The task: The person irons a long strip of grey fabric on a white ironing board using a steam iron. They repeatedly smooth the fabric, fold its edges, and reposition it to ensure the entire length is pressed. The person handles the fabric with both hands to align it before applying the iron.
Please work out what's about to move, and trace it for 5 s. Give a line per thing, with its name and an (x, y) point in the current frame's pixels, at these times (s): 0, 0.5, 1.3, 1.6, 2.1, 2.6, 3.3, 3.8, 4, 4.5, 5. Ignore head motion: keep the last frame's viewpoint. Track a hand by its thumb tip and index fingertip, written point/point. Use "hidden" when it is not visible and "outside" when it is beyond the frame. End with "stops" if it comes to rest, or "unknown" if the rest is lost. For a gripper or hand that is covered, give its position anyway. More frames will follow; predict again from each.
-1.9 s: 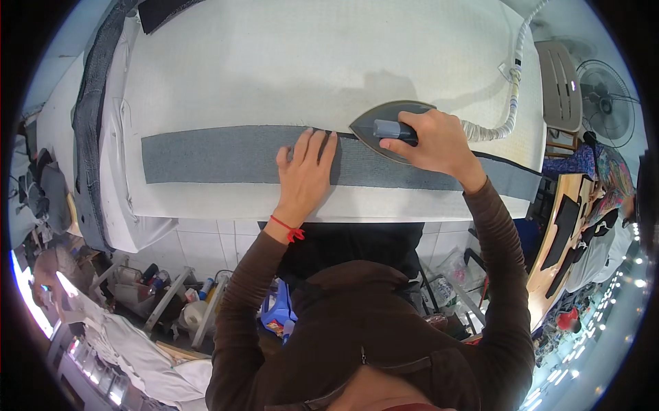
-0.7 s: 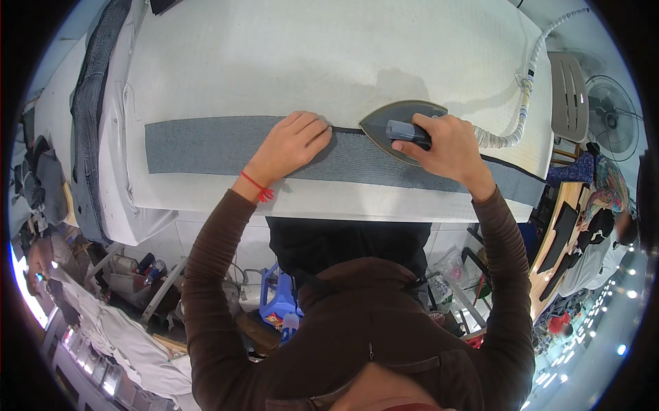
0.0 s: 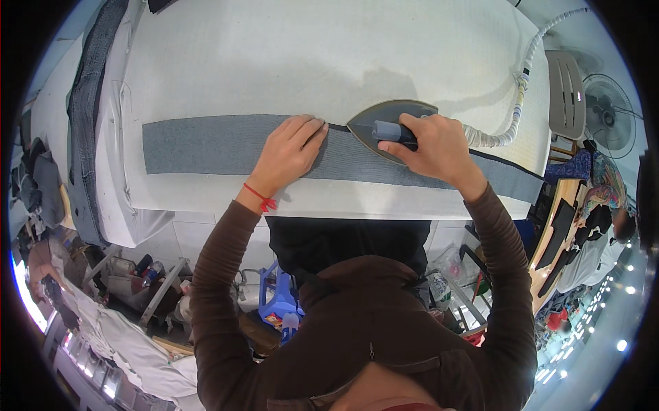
steam iron: (390, 129) (379, 127) (391, 130) (381, 128) (360, 127) (343, 124) (411, 53) stops
long grey fabric strip: (342, 155) (336, 154) (332, 152) (331, 153) (324, 155) (324, 159) (362, 156) (386, 156) (360, 149) (329, 152) (315, 151)
left hand: (314, 141)/(326, 127) (304, 136)/(311, 121) (287, 134)/(295, 126) (287, 139)/(296, 127) (281, 139)/(291, 126) (265, 137)/(275, 129) (289, 140)/(296, 125) (250, 133)/(251, 113) (196, 139)/(186, 124) (235, 116)/(234, 108) (237, 119)/(240, 114)
right hand: (381, 149)/(408, 133) (369, 147)/(398, 131) (388, 145)/(412, 134) (376, 145)/(401, 131) (347, 147)/(380, 130) (333, 142)/(368, 127) (482, 131)/(490, 127) (528, 192)/(530, 193) (514, 158)/(518, 153) (394, 156)/(394, 153) (377, 100)/(370, 94)

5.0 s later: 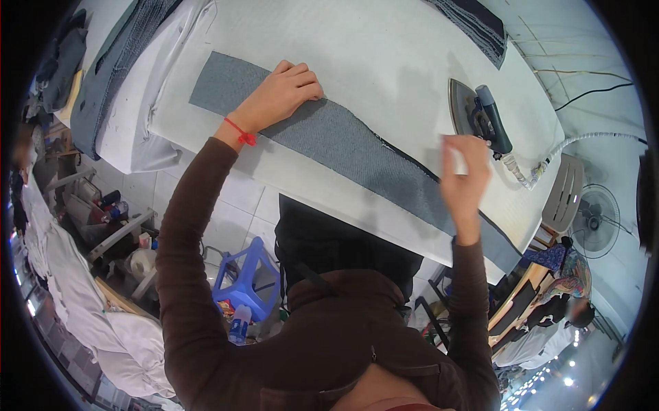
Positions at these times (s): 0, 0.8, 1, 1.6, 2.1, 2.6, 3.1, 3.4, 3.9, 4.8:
steam iron: (479, 118) (479, 118) (479, 118) (479, 118) (479, 118) (479, 118) (469, 118) (461, 121) (412, 144) (393, 142)
long grey fabric strip: (371, 162) (365, 158) (365, 159) (373, 165) (377, 167) (380, 172) (377, 170) (379, 170) (377, 167) (353, 155)
left hand: (311, 98)/(317, 96) (307, 107)/(317, 101) (304, 109)/(315, 104) (330, 133)/(328, 106) (344, 117)/(325, 108) (348, 127)/(323, 108) (348, 128)/(323, 109) (351, 129)/(326, 110) (349, 130)/(328, 110) (318, 97)/(306, 91)
right hand: (446, 145)/(445, 139) (353, 127)/(349, 118) (350, 128)/(348, 121) (348, 150)/(347, 123) (354, 165)/(350, 134) (353, 170)/(353, 149) (481, 97)/(489, 101) (462, 97)/(473, 108) (411, 144)/(420, 132) (384, 147)/(401, 136)

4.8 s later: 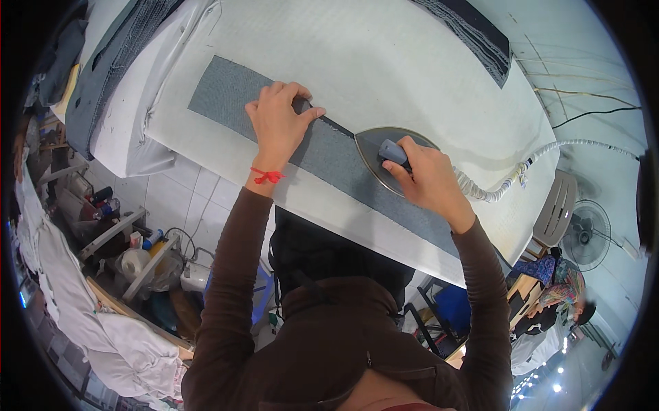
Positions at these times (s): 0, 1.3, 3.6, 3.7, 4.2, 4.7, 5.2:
steam iron: (393, 159) (374, 146) (331, 116) (330, 115) (323, 112) (331, 116) (317, 107)
long grey fabric strip: (352, 170) (336, 160) (316, 157) (316, 157) (311, 153) (328, 161) (319, 156)
left hand: (320, 110)/(308, 102) (286, 101)/(290, 96) (256, 97)/(266, 82) (256, 97)/(266, 82) (254, 92)/(261, 81) (239, 86)/(245, 76) (238, 85)/(243, 75)
right hand: (385, 165)/(402, 154) (362, 152)/(380, 139) (317, 120)/(339, 109) (316, 119)/(338, 108) (304, 114)/(329, 103) (315, 116)/(341, 109) (298, 108)/(325, 101)

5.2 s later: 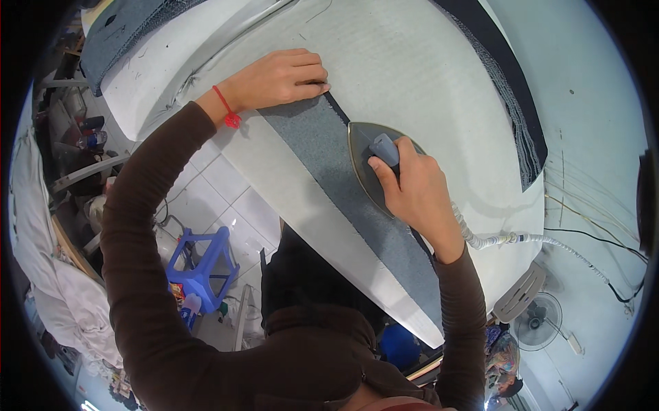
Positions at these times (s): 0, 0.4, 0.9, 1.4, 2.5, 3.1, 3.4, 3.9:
steam iron: (384, 161) (377, 151) (380, 152) (367, 137) (349, 108) (340, 97) (347, 104) (353, 111)
long grey fabric strip: (366, 210) (360, 202) (366, 210) (357, 199) (343, 177) (337, 169) (340, 174) (349, 186)
left hand: (309, 93)/(321, 86) (309, 95)/(320, 86) (305, 76)/(316, 70) (288, 75)/(297, 66) (288, 79)/(294, 68) (280, 73)/(286, 65) (294, 67)/(287, 60) (307, 56)/(292, 59)
right hand: (371, 159)/(397, 162) (363, 146)/(389, 148) (370, 149)/(394, 151) (358, 135)/(384, 136) (339, 111)/(368, 108) (331, 98)/(360, 96) (338, 104)/(366, 103) (344, 109)/(372, 107)

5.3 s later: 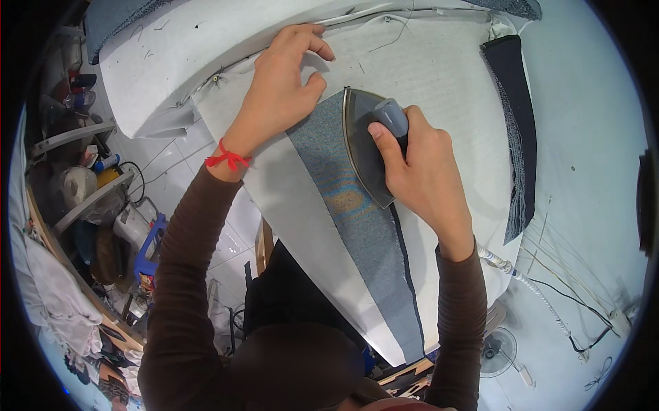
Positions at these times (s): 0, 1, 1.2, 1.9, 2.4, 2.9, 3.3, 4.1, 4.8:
steam iron: (380, 134) (402, 217) (413, 250) (427, 326) (448, 329) (469, 322) stops
long grey fabric strip: (371, 234) (375, 267) (378, 259) (324, 196) (324, 196) (324, 196) (364, 259) (385, 285) (394, 295)
left hand: (315, 74)/(323, 56) (336, 77)/(312, 65) (334, 73)/(314, 59) (202, 149)/(190, 132) (255, 213)/(243, 195) (255, 202)/(245, 176) (271, 152)/(267, 136) (323, 72)/(284, 43) (334, 60)/(315, 47)
right hand: (370, 127)/(397, 132) (389, 196)/(409, 198) (399, 233)/(416, 232) (416, 318)/(425, 317) (453, 320)/(453, 317) (436, 357)/(430, 357) (421, 347)/(416, 342) (429, 368)/(426, 369) (438, 384)/(436, 383)

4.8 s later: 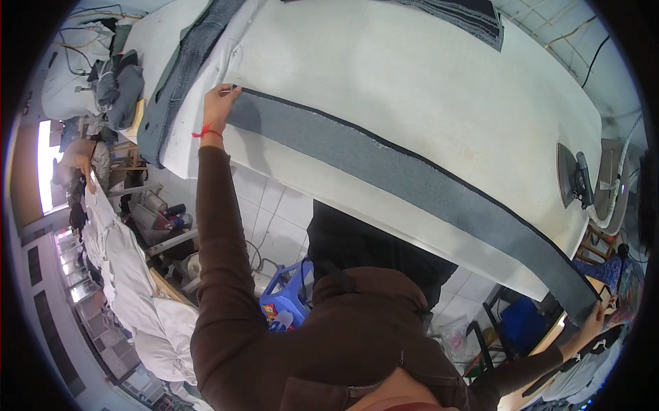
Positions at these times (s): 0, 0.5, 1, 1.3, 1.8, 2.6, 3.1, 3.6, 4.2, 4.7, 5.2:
long grey fabric strip: (402, 177) (405, 190) (414, 198) (411, 197) (448, 230) (453, 240) (534, 331) (556, 209) outside outside outside
left hand: (242, 87)/(236, 91) (344, 167)/(348, 151) (386, 224)/(395, 205) (392, 228)/(405, 213) (445, 227)/(456, 219) (448, 248)/(448, 241) (432, 212)/(432, 192) (371, 167)/(368, 157) outside (193, 31)/(190, 20) (184, 41)/(186, 35)
right hand: (601, 301)/(600, 303) (448, 203)/(454, 204) (404, 227)/(407, 219) (409, 226)/(413, 221) (468, 236)/(468, 227) (464, 261)/(464, 249) unknown

